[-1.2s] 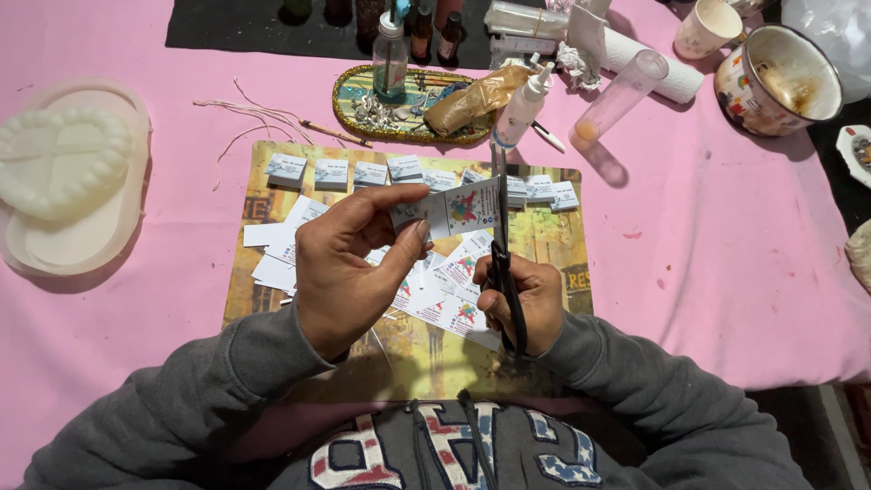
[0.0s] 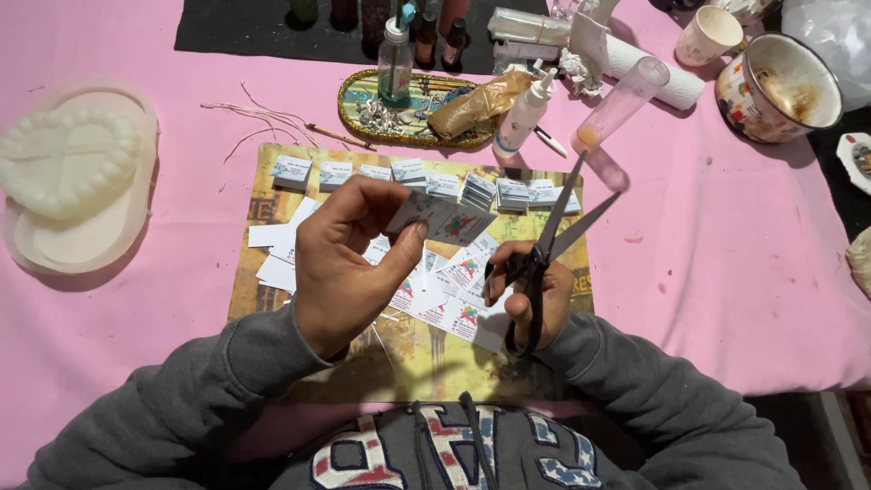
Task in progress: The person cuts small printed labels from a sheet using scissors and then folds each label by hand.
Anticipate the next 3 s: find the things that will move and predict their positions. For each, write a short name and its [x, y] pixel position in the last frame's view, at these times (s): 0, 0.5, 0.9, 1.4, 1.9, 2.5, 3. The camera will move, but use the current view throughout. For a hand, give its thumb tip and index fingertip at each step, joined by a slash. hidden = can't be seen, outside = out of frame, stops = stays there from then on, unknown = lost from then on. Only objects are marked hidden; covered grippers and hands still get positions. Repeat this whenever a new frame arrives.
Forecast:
black-handled scissors: [539, 256] [517, 254] [452, 271] [452, 304] stops
small printed paper label: [441, 219] [428, 222] [422, 212] [426, 216] [458, 221] [447, 249] [450, 280]
left hand: [422, 234]/[412, 205] [417, 223]/[404, 186] [409, 214]/[391, 171] [412, 213]/[401, 172] [462, 271]/[444, 179] [450, 247]/[468, 222] [434, 270]/[486, 244]
right hand: [518, 308]/[498, 256] [501, 300]/[481, 260] [473, 291]/[479, 237] [492, 274]/[482, 238] [484, 247]/[492, 222] [477, 251]/[478, 226] [483, 273]/[475, 246]

